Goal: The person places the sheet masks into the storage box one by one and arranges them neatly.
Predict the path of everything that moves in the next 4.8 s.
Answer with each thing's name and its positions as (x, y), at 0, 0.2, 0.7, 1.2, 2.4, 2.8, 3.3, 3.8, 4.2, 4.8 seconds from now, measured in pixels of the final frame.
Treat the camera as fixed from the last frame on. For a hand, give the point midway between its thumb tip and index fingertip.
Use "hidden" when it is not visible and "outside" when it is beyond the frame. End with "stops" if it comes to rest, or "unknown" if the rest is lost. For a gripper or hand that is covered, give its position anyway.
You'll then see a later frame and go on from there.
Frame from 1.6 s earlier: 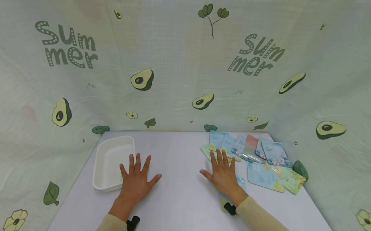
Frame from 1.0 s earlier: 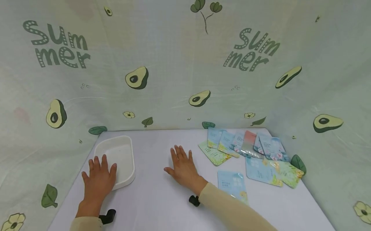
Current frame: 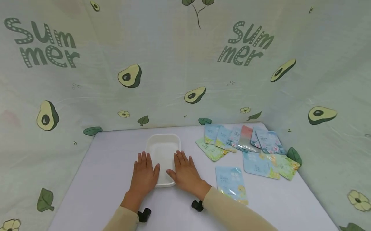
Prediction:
white plastic storage box: (164, 160) (171, 160) stops
blue sheet mask packet with yellow flowers: (231, 185) (231, 185) (231, 185) (231, 185) (227, 177) (229, 178) (231, 164) (228, 162) (218, 160) (212, 152)
left hand: (152, 162) (161, 163) (162, 171) stops
right hand: (172, 164) (181, 163) (187, 162) (190, 163) (230, 174) (233, 177) (237, 159) (232, 156) (224, 155) (217, 146)

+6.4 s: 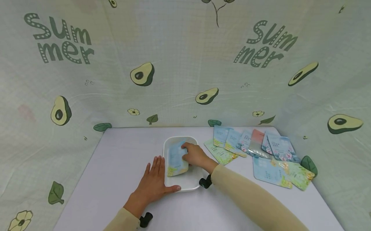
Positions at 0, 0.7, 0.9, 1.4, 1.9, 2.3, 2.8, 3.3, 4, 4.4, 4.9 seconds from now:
blue sheet mask packet with yellow flowers: (221, 136) (221, 136) (221, 136) (221, 136) (216, 139) (213, 147) (213, 152) (214, 154) (214, 154) (212, 158) (214, 164)
right hand: (182, 154) (189, 146) (202, 142) (224, 149) (212, 150) (210, 163) (217, 149) (214, 149) (218, 148) (216, 150) (216, 154)

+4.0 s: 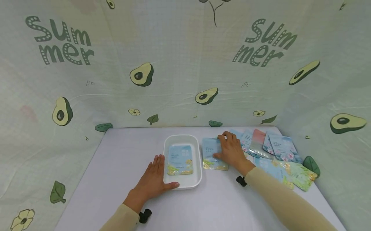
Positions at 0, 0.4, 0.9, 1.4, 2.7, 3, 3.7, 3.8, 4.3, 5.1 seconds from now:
blue sheet mask packet with yellow flowers: (214, 154) (212, 158) (214, 164) (215, 154) (183, 151) (178, 154) (178, 156) stops
right hand: (218, 148) (216, 150) (216, 154) (222, 147) (188, 142) (183, 145) (183, 149) (183, 149) (184, 148) (215, 150)

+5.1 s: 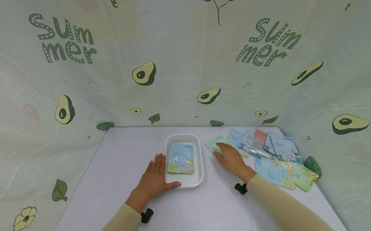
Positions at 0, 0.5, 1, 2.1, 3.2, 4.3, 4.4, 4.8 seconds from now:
green sheet mask packet: (220, 148) (220, 149) (216, 156) (214, 157) (217, 153) (206, 140) (201, 142) (183, 149)
right hand: (217, 150) (226, 166) (214, 172) (218, 155) (222, 146) (212, 134) (207, 135) (189, 142)

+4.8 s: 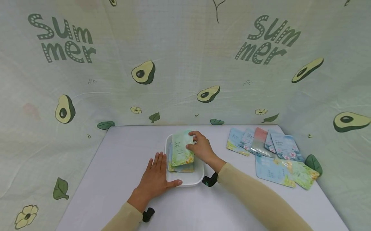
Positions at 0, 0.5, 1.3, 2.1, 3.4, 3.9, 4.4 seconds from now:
green sheet mask packet: (183, 148) (180, 154) (181, 155) stops
blue sheet mask packet with yellow flowers: (237, 141) (237, 141) (237, 141) (236, 141) (221, 150) (218, 154) (218, 155)
right hand: (188, 141) (184, 146) (187, 146) (233, 146) (216, 164) (219, 149) (218, 152)

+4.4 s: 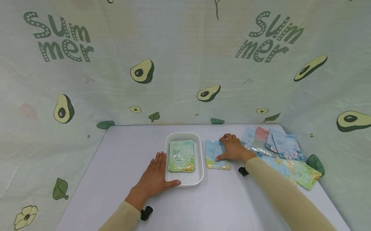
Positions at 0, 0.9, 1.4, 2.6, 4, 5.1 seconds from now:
blue sheet mask packet with yellow flowers: (218, 155) (219, 154) (215, 152) (218, 143) (181, 151) (180, 154)
right hand: (219, 151) (219, 151) (218, 145) (225, 136) (186, 143) (188, 144)

